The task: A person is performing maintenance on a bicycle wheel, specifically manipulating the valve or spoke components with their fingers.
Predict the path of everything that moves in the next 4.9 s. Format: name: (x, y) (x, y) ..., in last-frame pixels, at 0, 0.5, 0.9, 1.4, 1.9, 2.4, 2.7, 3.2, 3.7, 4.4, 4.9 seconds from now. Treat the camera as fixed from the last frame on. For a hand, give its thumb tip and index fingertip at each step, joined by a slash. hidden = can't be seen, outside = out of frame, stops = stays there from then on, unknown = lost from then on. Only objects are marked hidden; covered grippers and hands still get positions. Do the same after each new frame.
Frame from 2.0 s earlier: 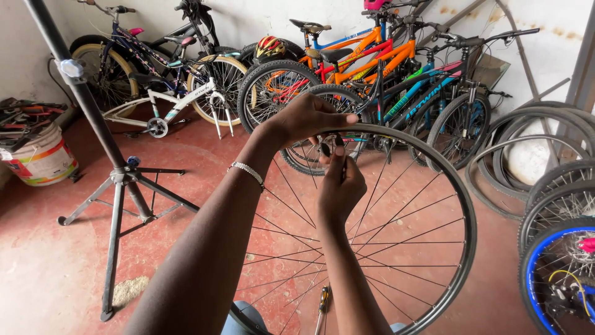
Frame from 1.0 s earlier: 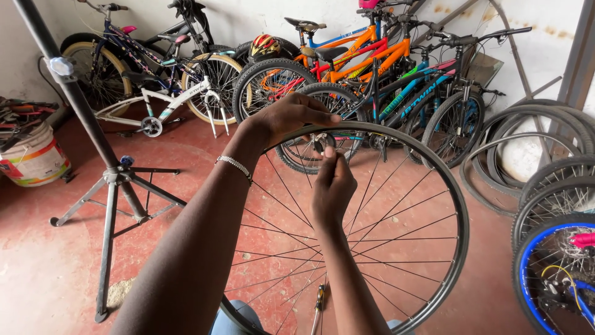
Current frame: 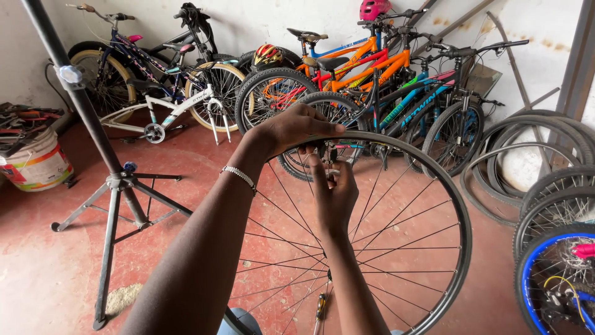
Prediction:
small round spoke wrench: (329, 155) (329, 156) (330, 155) (328, 153) (327, 154) (325, 153) (327, 152) (331, 152) (330, 156) (343, 149) (406, 169)
left hand: (340, 131)/(333, 138) (343, 130)/(338, 138) (342, 131)/(341, 133) (341, 131)/(336, 133) (341, 131)/(337, 133) (339, 130)/(336, 132) (340, 131)/(337, 133) (340, 131)/(337, 133) (340, 131)/(337, 133) (304, 155)/(303, 135) (364, 141)/(368, 135)
right hand: (309, 160)/(318, 170) (337, 156)/(314, 169) (339, 159)/(321, 167) (316, 159)/(332, 151) (338, 153)/(336, 155) (337, 150)/(321, 160) (334, 153)/(322, 158) (319, 160)/(337, 151) (339, 154)/(335, 154) (342, 152)/(333, 155) (401, 179)/(396, 176)

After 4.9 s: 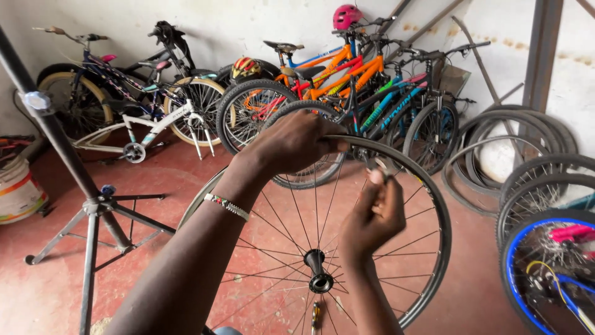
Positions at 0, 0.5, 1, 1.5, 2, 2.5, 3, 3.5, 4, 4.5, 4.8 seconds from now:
bare spoked bicycle wheel: (316, 257) (326, 255) (324, 255) (324, 256) (329, 256) stops
small round spoke wrench: (382, 168) (356, 165) (352, 169) (351, 160) (347, 157) (348, 160) (342, 161) stops
left hand: (341, 144)/(345, 137) (358, 131)/(353, 135) (354, 140)/(355, 138) (357, 135)/(354, 138) (346, 138)/(351, 137) (336, 135)/(341, 134) stops
right hand: (378, 179)/(374, 176) (352, 167)/(353, 165) (351, 174)/(346, 164) (350, 166)/(356, 154) (341, 153)/(366, 158) (354, 163)/(357, 159) (347, 165)/(334, 160) (333, 164)/(351, 161) (350, 162)/(347, 154) (327, 162)/(349, 159) (345, 162)/(348, 157)

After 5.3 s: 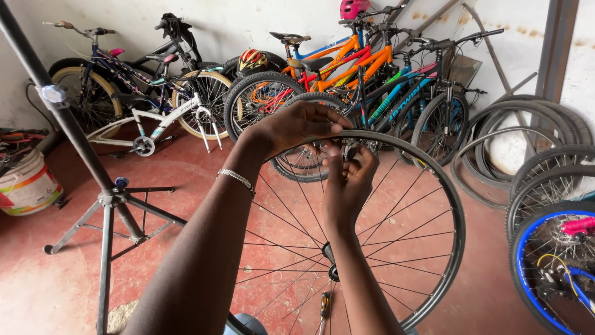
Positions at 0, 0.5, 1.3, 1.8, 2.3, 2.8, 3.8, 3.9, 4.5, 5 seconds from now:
small round spoke wrench: (346, 152) (345, 152) (345, 150) (347, 152) (343, 149) (345, 151) (345, 150) (347, 150) (349, 153) (329, 155)
right hand: (332, 148)/(353, 147) (353, 156)/(341, 153) (329, 156)/(343, 150) (352, 152)/(346, 150) (333, 149)/(344, 144) (349, 151)/(353, 147) (354, 154)/(353, 147) (354, 153)/(355, 149) (347, 158)/(346, 150) (325, 160)/(333, 146)

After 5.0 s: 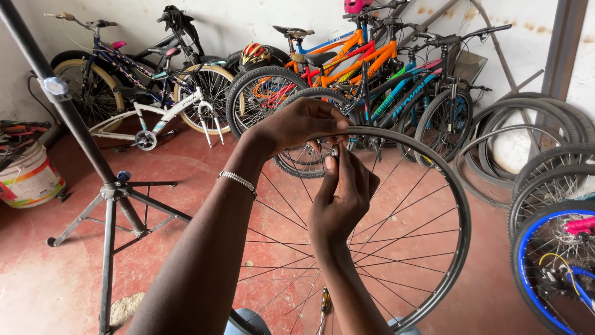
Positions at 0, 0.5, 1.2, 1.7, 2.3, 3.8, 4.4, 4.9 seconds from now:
small round spoke wrench: (335, 152) (321, 161) (322, 150) (320, 153) stops
left hand: (344, 127)/(345, 129) (346, 127)/(347, 129) (346, 129)/(348, 130) (341, 127)/(335, 125) (334, 126)/(322, 136) (322, 130)/(321, 128) (329, 124)/(329, 126) (325, 128)/(322, 125)
right hand: (330, 157)/(339, 143) (327, 164)/(319, 155) (311, 162)/(329, 149) (330, 158)/(320, 163) (309, 158)/(327, 155) (324, 157)/(323, 160) (324, 161)/(307, 173) (318, 159)/(315, 165)

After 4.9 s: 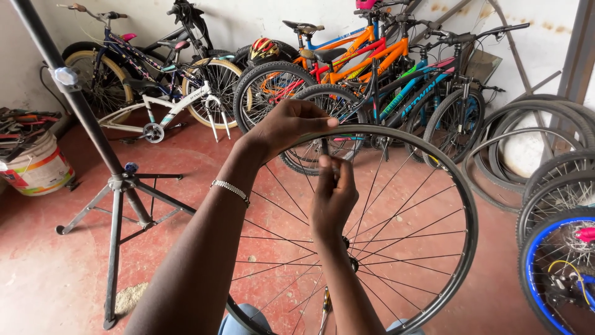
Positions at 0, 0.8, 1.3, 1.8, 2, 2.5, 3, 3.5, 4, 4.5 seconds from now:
small round spoke wrench: (324, 149) (327, 150) (329, 154) (335, 152) (327, 151) (328, 154) (335, 156) (309, 172) (305, 162) (305, 157)
right hand: (326, 158)/(322, 164) (327, 161)/(334, 161) (336, 155)/(322, 178) (345, 151)/(333, 157) (315, 160)/(337, 151) (337, 156)/(336, 148) (321, 159)/(337, 152) (292, 172)/(315, 158) (287, 163)/(310, 150) (301, 164)/(305, 156)

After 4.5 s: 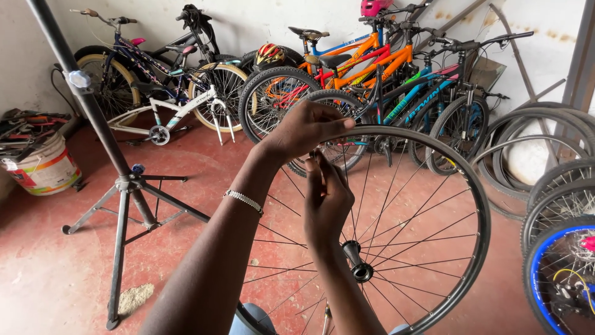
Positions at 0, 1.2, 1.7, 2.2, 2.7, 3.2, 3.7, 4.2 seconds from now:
bare spoked bicycle wheel: (358, 248) (345, 252) (348, 250) stops
small round spoke wrench: (313, 156) (363, 150) stops
left hand: (346, 126)/(347, 131) (367, 120)/(354, 137) (372, 126)/(358, 144) (369, 125)/(362, 133) (369, 127)/(373, 127) (368, 129)/(371, 132) (377, 126)/(379, 132) (371, 130)/(370, 137)
right hand: (309, 163)/(313, 155) (370, 156)/(362, 145) (352, 150)/(365, 147) (366, 159)/(356, 161) (365, 161)/(342, 162) (346, 159)/(362, 166) (366, 166)/(345, 175) (358, 158)/(362, 161)

